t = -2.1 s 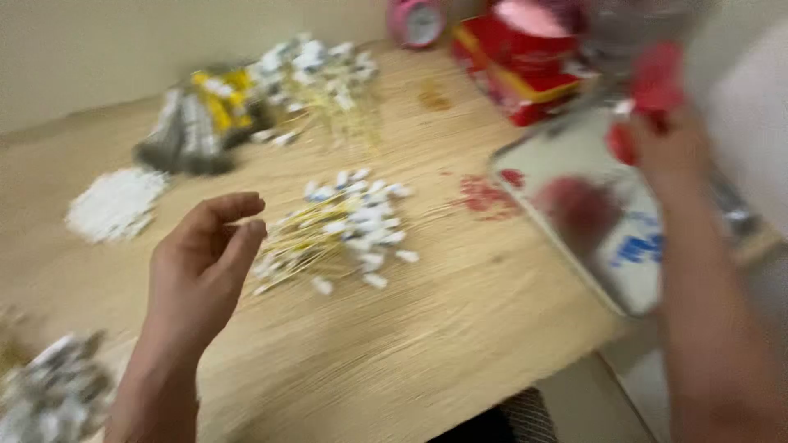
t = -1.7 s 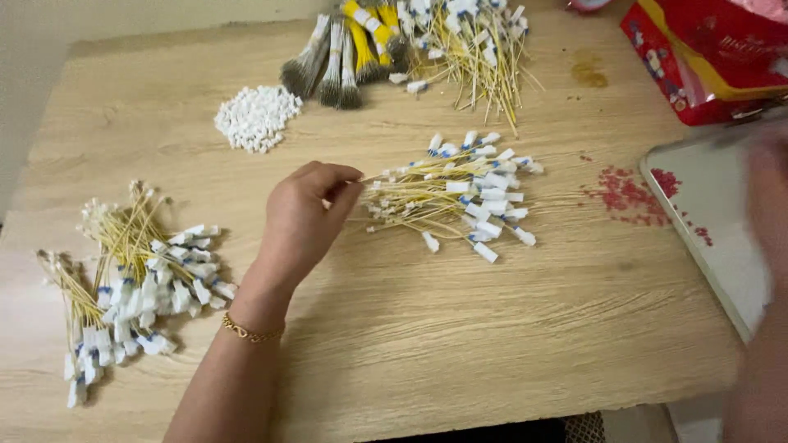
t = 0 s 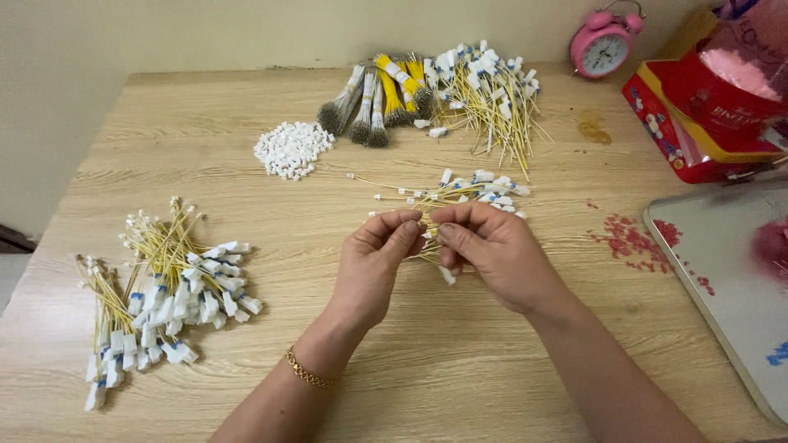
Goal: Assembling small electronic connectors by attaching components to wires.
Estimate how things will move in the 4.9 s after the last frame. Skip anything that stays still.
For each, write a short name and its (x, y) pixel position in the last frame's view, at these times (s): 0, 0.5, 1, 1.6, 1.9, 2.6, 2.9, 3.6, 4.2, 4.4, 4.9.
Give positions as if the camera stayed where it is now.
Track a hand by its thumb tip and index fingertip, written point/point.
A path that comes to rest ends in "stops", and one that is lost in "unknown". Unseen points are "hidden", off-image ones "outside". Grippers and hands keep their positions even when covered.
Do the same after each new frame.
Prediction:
yellow wire with white connectors: (443, 221) (455, 240) (469, 241) (468, 242) (473, 247) (410, 329) stops
yellow wire with white connectors: hidden hidden hidden hidden hidden hidden hidden (441, 215) (460, 231) (467, 239) (470, 243)
left hand: (413, 224)/(415, 213) (423, 236)/(413, 213) (432, 246)/(423, 217) (432, 245)/(423, 210) (437, 257)/(431, 217) (349, 180)/(346, 171) (349, 167)/(345, 169) (389, 211)/(389, 198) (419, 234)/(412, 210) (426, 240)/(418, 215) (429, 246)/(421, 215)
right hand: (445, 231)/(441, 224) (445, 241)/(441, 231) (442, 242)/(436, 236) (451, 247)/(444, 242) (451, 256)/(447, 251) (484, 250)/(477, 247) (589, 204)/(591, 205) (487, 206)/(487, 197) (436, 231)/(432, 227) (438, 233)/(431, 231) (438, 240)/(431, 239)

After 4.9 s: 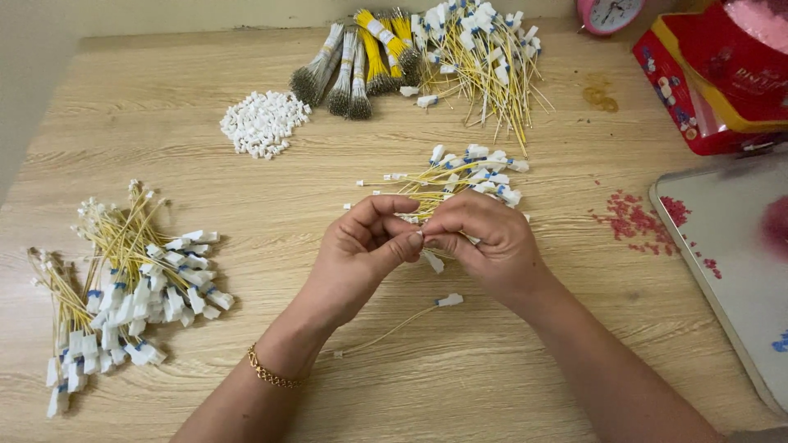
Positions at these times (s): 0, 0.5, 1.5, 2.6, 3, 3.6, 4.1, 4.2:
yellow wire with white connectors: (465, 236) (463, 236) (466, 238) (417, 298) stops
yellow wire with white connectors: hidden hidden hidden hidden (427, 190) (411, 214) (413, 219) (408, 220)
left hand: (420, 238)/(411, 203) (415, 236)/(408, 203) (424, 249)/(417, 204) (373, 204)/(377, 194) (397, 178)/(399, 172) (351, 205)/(348, 195) (358, 211)/(358, 206) (356, 210)/(357, 204)
right hand: (429, 232)/(421, 231) (436, 240)/(427, 232) (440, 246)/(437, 243) (526, 225)/(503, 212) (607, 196)/(609, 192) (589, 175)/(589, 178) (396, 227)/(392, 213) (390, 227)/(385, 214)

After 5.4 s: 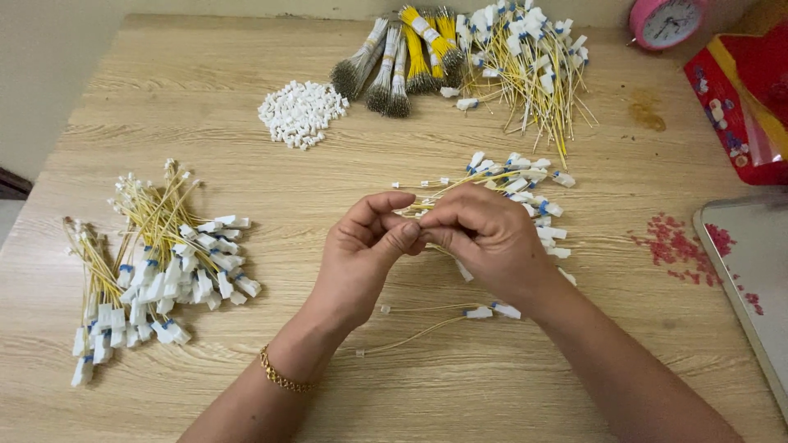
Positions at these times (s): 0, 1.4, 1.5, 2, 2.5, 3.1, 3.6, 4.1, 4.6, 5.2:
yellow wire with white connectors: (456, 250) (446, 286) stops
yellow wire with white connectors: hidden (479, 216) (484, 210) (456, 186) (453, 196) (462, 205) (456, 218) (471, 224) (478, 229) (461, 234)
left hand: (413, 224)/(407, 195) (438, 218)/(437, 203) (451, 211)/(448, 203) (401, 180)/(398, 172) (394, 208)/(393, 199) (405, 210)/(409, 202) (403, 208)/(399, 191) (423, 223)/(410, 194) (428, 227)/(420, 196) (425, 230)/(420, 197)
right hand: (427, 228)/(419, 228) (647, 252)/(641, 236) (678, 258)/(675, 236) (693, 243)/(694, 237) (635, 215)/(634, 222) (545, 212)/(539, 195) (437, 229)/(427, 215) (442, 223)/(437, 215) (443, 228)/(436, 222) (474, 233)/(455, 236)

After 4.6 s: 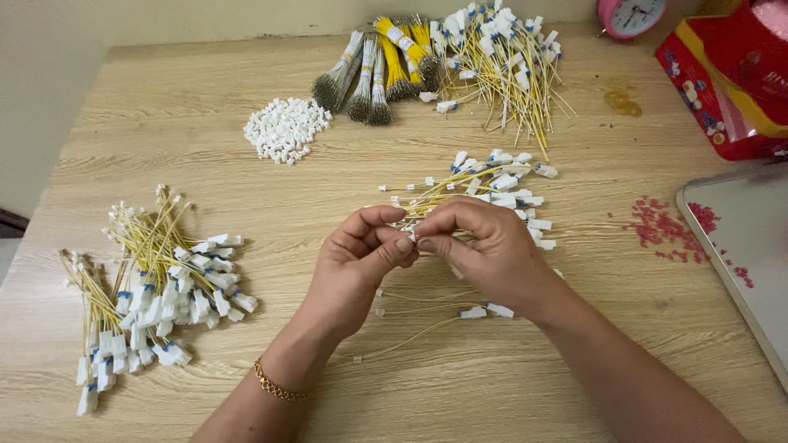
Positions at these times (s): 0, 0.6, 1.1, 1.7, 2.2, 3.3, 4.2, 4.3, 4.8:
yellow wire with white connectors: (458, 237) (443, 243) (459, 249) (460, 248) (447, 246) (450, 240) (471, 238) (466, 246) (464, 288)
left hand: (410, 239)/(401, 210) (407, 242)/(401, 211) (417, 252)/(410, 215) (414, 249)/(407, 212) (400, 237)/(391, 208) (397, 233)/(389, 210) (411, 233)/(401, 208) (412, 246)/(401, 219) (421, 282)/(406, 250)
right hand: (423, 240)/(416, 234) (455, 242)/(437, 246) (434, 256)/(442, 262) (436, 255)/(443, 261) (449, 231)/(430, 220) (444, 221)/(440, 212) (452, 242)/(451, 228) (445, 252)/(445, 243) (438, 282)/(430, 281)

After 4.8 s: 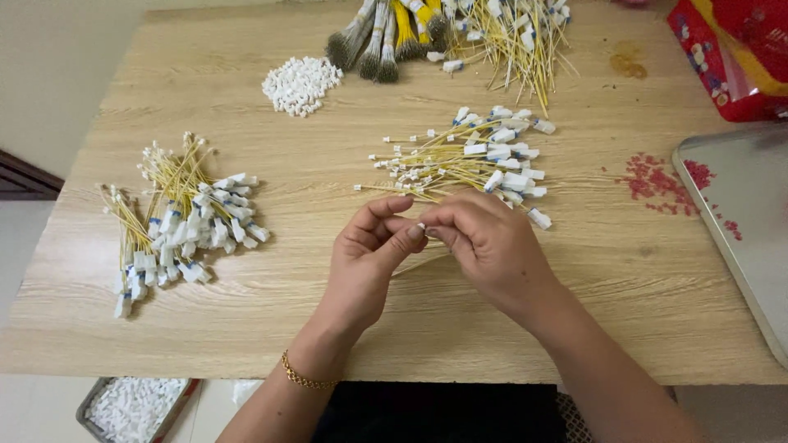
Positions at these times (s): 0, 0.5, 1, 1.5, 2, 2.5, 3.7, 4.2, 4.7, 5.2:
yellow wire with white connectors: (462, 240) (464, 247) (466, 245) (467, 249) (468, 243) (425, 241) (445, 248) (445, 248) (445, 248) hidden
yellow wire with white connectors: hidden hidden hidden hidden hidden hidden (409, 202) (379, 135) (410, 162) (474, 221)
left hand: (420, 229)/(408, 200) (421, 238)/(413, 207) (422, 241)/(413, 212) (425, 248)/(415, 216) (423, 247)/(412, 212) (383, 269)/(389, 246) (362, 196)/(357, 197) (349, 118)/(346, 111) (350, 149)/(341, 143) (425, 223)/(426, 201)
right hand: (434, 224)/(427, 223) (432, 235)/(425, 234) (438, 235)/(429, 233) (439, 243)/(431, 239) (442, 250)/(440, 244) (454, 213)/(439, 223) (615, 173)/(627, 184) (557, 154)/(548, 151) (485, 207)/(479, 189) (451, 221)/(447, 217)

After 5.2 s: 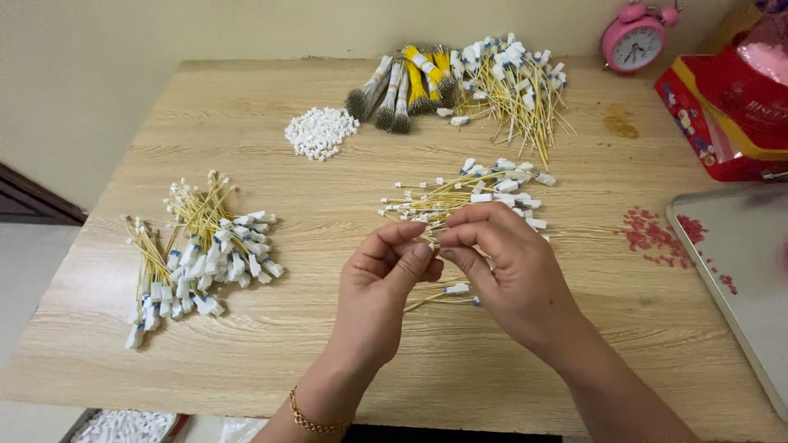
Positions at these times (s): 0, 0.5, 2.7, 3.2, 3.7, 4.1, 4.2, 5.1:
yellow wire with white connectors: (468, 252) (459, 270) hidden hidden hidden hidden hidden hidden
yellow wire with white connectors: hidden hidden hidden hidden hidden (382, 285) (398, 294) (447, 315)
left hand: (423, 253)/(425, 233) (430, 266)/(427, 238) (588, 250)/(572, 253) unknown
right hand: (447, 252)/(443, 248) (441, 269)/(436, 264) outside unknown

